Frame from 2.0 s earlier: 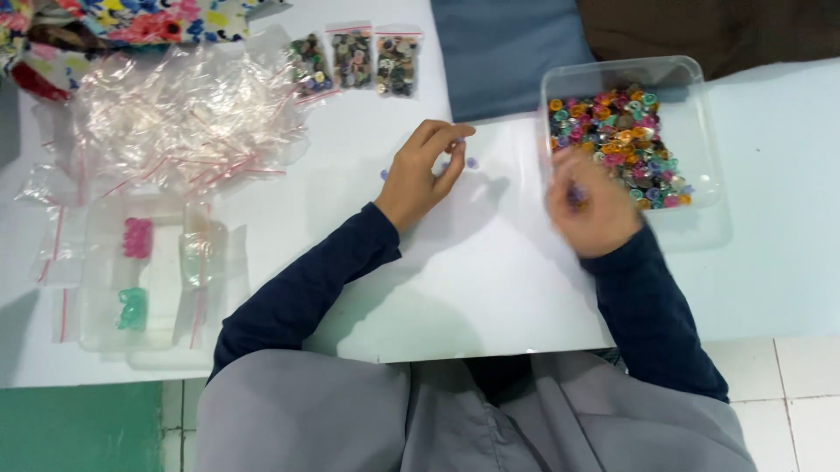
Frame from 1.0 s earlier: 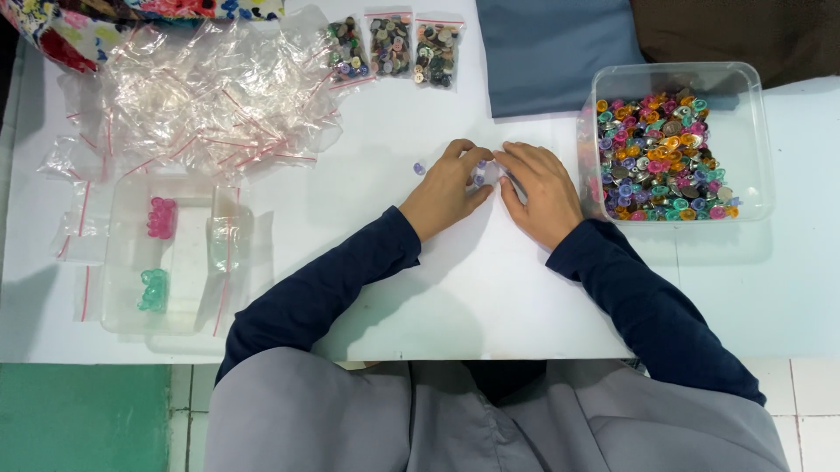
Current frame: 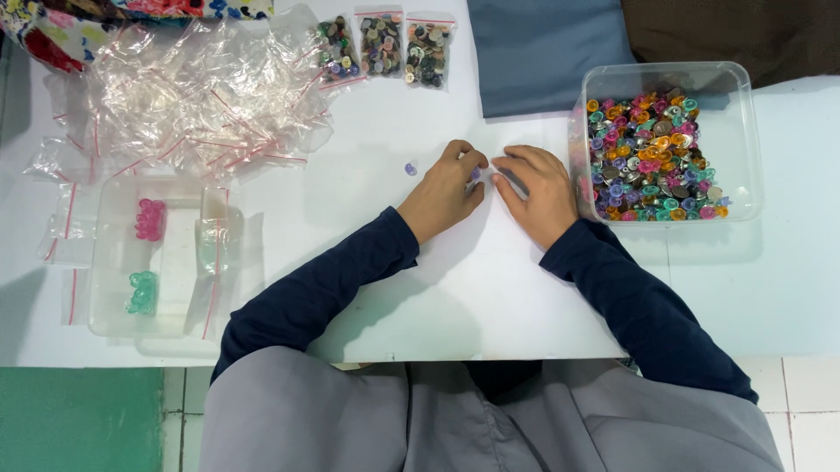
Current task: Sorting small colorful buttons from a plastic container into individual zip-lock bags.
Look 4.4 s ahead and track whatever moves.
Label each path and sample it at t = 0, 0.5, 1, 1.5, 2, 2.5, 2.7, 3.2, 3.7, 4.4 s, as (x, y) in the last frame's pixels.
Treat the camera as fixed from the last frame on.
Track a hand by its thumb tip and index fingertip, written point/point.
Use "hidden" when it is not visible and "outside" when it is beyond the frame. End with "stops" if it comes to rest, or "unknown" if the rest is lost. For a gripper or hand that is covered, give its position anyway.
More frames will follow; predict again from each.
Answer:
left hand: (476, 185)/(482, 165) (579, 129)/(597, 99) (616, 181)/(639, 133) (605, 169)/(634, 134) (641, 121)/(656, 117) (648, 125)/(662, 114) (649, 123)/(658, 115) (642, 139)/(675, 117) (636, 175)/(637, 163) (642, 126)/(659, 119)
right hand: (496, 174)/(496, 161) (600, 168)/(602, 155) (639, 164)/(647, 135) (624, 173)/(646, 133) (673, 118)/(676, 99) (678, 113)/(677, 123) (675, 113)/(674, 131) (685, 133)/(672, 129) (696, 134)/(678, 135) (686, 147)/(654, 134)

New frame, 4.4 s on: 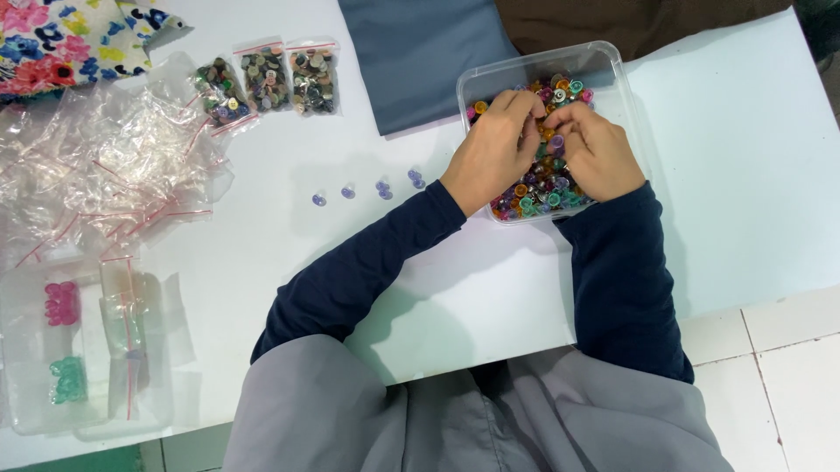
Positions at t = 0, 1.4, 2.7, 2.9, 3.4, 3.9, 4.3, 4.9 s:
left hand: (527, 125)/(540, 117) (365, 207)/(351, 202) (323, 222)/(331, 208) (317, 222)/(322, 204) (314, 227)/(317, 197) (320, 225)/(320, 195) stops
right hand: (578, 136)/(548, 128) (373, 254)/(381, 244) (343, 213)/(336, 199) (343, 212)/(336, 196) (350, 210)/(339, 201) (349, 210)/(340, 203) (352, 210)/(341, 204) (344, 211)/(341, 202)

